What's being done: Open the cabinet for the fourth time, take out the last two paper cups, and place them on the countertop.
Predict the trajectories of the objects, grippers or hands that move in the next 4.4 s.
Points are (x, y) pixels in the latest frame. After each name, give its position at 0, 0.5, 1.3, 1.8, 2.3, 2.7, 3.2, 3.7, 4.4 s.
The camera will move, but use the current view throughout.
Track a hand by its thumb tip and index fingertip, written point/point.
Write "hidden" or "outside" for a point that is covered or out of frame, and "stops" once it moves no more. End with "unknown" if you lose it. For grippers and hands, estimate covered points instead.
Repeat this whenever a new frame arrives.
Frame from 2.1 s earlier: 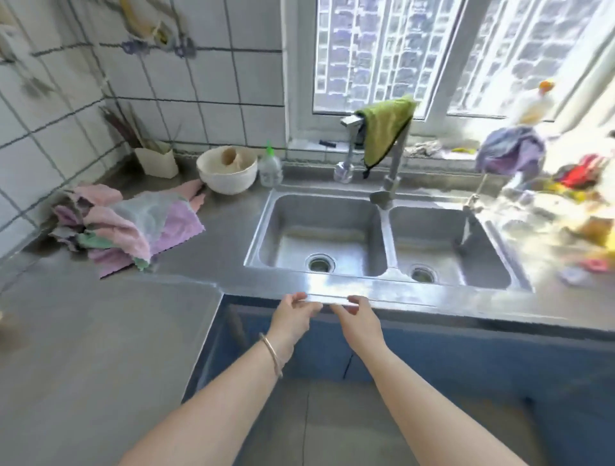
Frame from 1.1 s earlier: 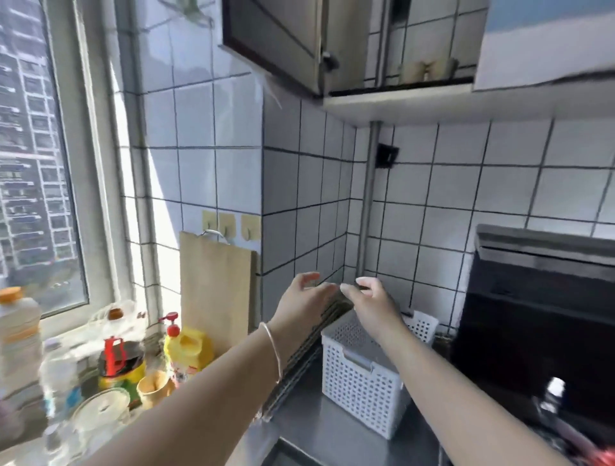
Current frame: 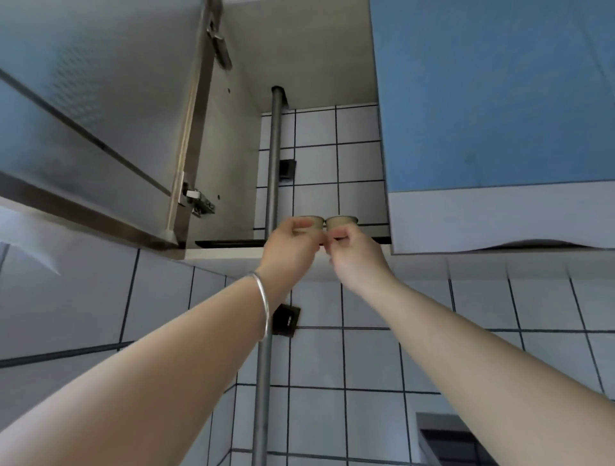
brown paper cup: (309, 224) (309, 224) (310, 226) (280, 195) (188, 359) hidden hidden hidden hidden
brown paper cup: (341, 224) (341, 224) (337, 226) (320, 195) (257, 349) outside hidden hidden hidden
left hand: (324, 232)/(316, 222) (304, 206)/(303, 199) (324, 207)/(307, 213) (301, 166)/(268, 162) (224, 307)/(182, 295) unknown
right hand: (327, 232)/(324, 231) (347, 203)/(348, 191) (330, 208)/(348, 217) (315, 168)/(332, 175) (232, 313)/(255, 302) outside unknown

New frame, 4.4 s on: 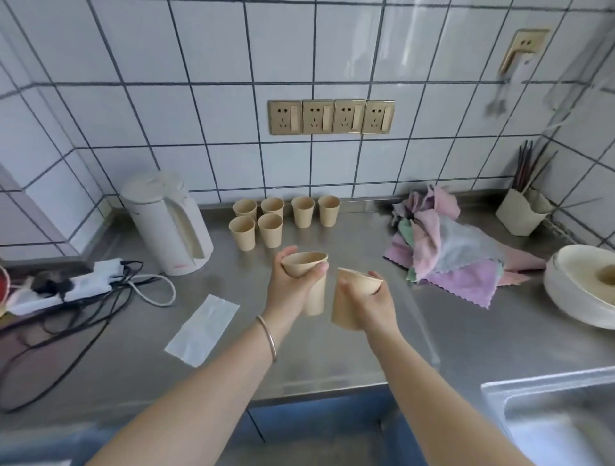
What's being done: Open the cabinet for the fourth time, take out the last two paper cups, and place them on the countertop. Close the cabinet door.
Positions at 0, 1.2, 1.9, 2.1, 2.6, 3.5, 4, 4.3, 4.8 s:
brown paper cup: (307, 281) (303, 227) (304, 227) (304, 227) (304, 227) hidden hidden hidden hidden
brown paper cup: (353, 298) (333, 221) (332, 227) (330, 228) (330, 228) hidden hidden hidden hidden
left hand: (326, 263)/(300, 246) (319, 231)/(299, 220) (318, 236)/(296, 219) (314, 246)/(286, 231) (316, 253)/(312, 249) outside unknown
right hand: (340, 277)/(366, 267) (322, 228)/(334, 214) (322, 234)/(336, 223) (329, 242)/(344, 232) (344, 249)/(359, 248) unknown

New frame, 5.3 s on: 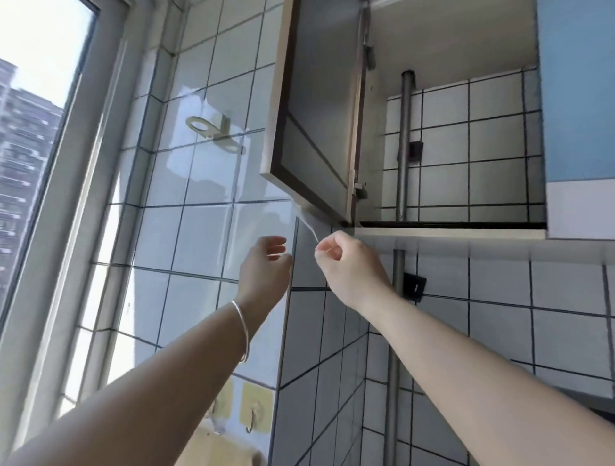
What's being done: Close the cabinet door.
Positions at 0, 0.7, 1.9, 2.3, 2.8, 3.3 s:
blue cabinet door with white trim: (317, 106) (293, 124) (432, 127) (442, 149) (443, 152) (442, 158)
left hand: (285, 253)/(284, 235) (298, 207)/(306, 201) (436, 241)/(440, 229) (445, 259)/(450, 233) (441, 265)/(453, 240) (442, 268)/(455, 235)
right hand: (321, 246)/(316, 249) (292, 192)/(310, 222) (454, 259)/(448, 237) (464, 260)/(460, 226) (496, 257)/(512, 216) (495, 258)/(514, 217)

